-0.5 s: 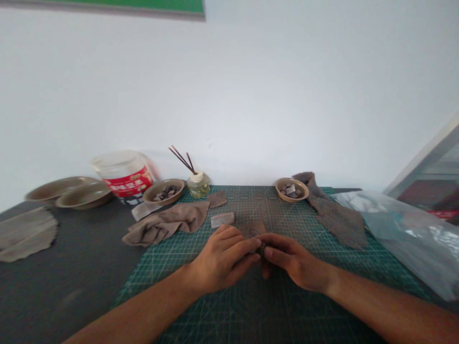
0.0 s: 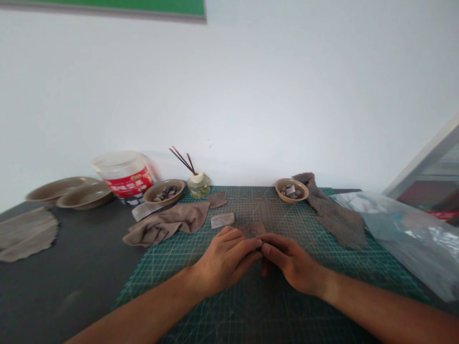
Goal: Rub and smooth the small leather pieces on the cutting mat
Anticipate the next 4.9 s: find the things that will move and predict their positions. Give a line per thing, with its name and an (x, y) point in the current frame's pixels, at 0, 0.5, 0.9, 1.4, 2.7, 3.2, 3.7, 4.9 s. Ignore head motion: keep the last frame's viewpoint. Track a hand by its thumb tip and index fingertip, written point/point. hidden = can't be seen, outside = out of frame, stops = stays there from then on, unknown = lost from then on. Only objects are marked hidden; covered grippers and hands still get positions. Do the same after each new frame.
left hand: (256, 254)/(260, 246) (257, 260)/(262, 247) (256, 254)/(258, 242) (252, 255)/(256, 242) (256, 261)/(259, 251) (254, 259)/(257, 248) (254, 263)/(262, 253) (253, 259)/(259, 258)
right hand: (263, 247)/(251, 247) (265, 241)/(252, 249) (267, 241)/(253, 237) (264, 242)/(259, 248) (262, 250)/(262, 258) (267, 247)/(264, 258) (265, 257)/(258, 264) (262, 261)/(266, 256)

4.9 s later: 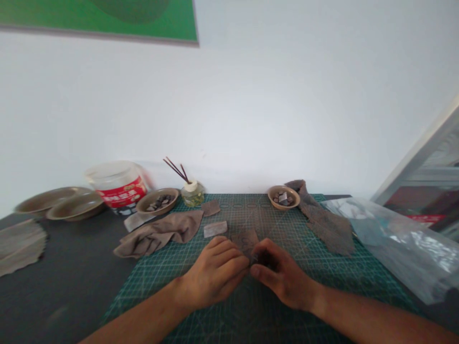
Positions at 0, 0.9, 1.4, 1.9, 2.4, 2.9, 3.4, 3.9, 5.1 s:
small dark gray leather piece: (255, 258) hidden hidden hidden hidden (247, 261) (249, 265) stops
left hand: (243, 269)/(249, 268) (236, 251)/(247, 243) (228, 233)/(234, 227) (221, 242)/(227, 214) (212, 251)/(228, 214) (245, 273)/(252, 249) (245, 277)/(254, 257) (246, 275)/(251, 258) (246, 275)/(249, 260)
right hand: (251, 271)/(256, 266) (274, 225)/(272, 218) (272, 230)/(272, 225) (273, 229)/(270, 220) (273, 231)/(270, 224) (254, 269)/(246, 258) (255, 268)/(250, 260) stops

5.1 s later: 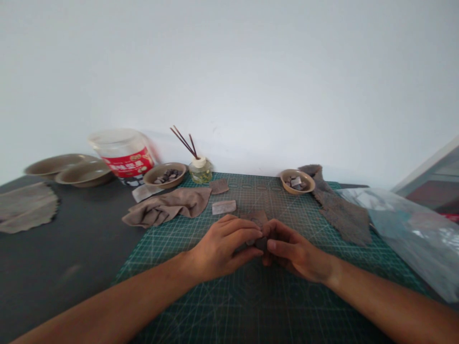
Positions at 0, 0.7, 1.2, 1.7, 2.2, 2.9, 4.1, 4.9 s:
left hand: (258, 253)/(262, 239) (258, 254)/(262, 238) (259, 254)/(263, 239) (257, 254)/(263, 239) (257, 255)/(262, 239) (262, 272)/(268, 256) (264, 279)/(269, 264) (265, 299)/(270, 280)
right hand: (269, 246)/(264, 239) (269, 246)/(264, 239) (269, 246)/(264, 238) (270, 241)/(265, 237) (272, 241)/(272, 242) (271, 235)/(270, 239) (273, 241)/(272, 254) (274, 254)/(266, 271)

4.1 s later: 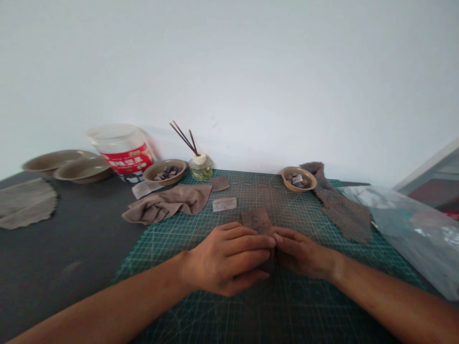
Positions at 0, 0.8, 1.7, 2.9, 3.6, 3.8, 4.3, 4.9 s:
small dark gray leather piece: hidden hidden hidden (265, 247) (266, 251) (266, 249) (262, 237) (262, 244)
left hand: (265, 276)/(270, 262) (266, 297)/(271, 277) (266, 292)/(272, 275) (261, 258)/(267, 244) (263, 264)/(270, 249) (263, 261)/(270, 246) (264, 249)/(268, 235) (265, 253)/(265, 243)
right hand: (274, 239)/(273, 252) (275, 252)/(267, 269) (273, 246)/(270, 264) (271, 247)/(253, 240) (272, 250)/(255, 243) (272, 248)/(255, 239) (266, 236)/(257, 231) (266, 245)/(254, 232)

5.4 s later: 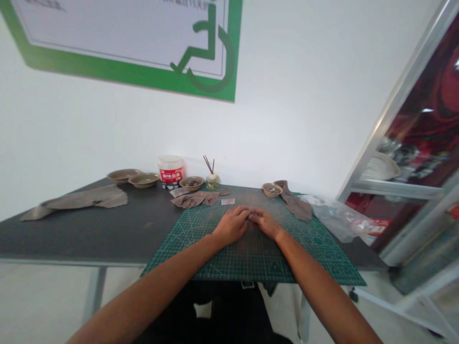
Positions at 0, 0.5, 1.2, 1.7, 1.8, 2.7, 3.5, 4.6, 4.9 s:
left hand: (245, 224)/(253, 216) (245, 226)/(250, 219) (244, 223)/(247, 218) (245, 223)/(245, 222) (245, 223)/(245, 222) stops

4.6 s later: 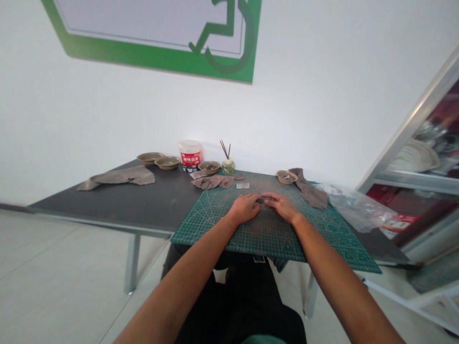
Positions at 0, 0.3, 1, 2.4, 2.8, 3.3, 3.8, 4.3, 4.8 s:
right hand: (265, 203)/(261, 197) (265, 203)/(261, 198) (266, 203)/(264, 199) (266, 203)/(263, 199) (269, 196)/(265, 191) (275, 195)/(272, 191) (274, 197)/(270, 192) (272, 197)/(273, 196) (277, 199)/(273, 196)

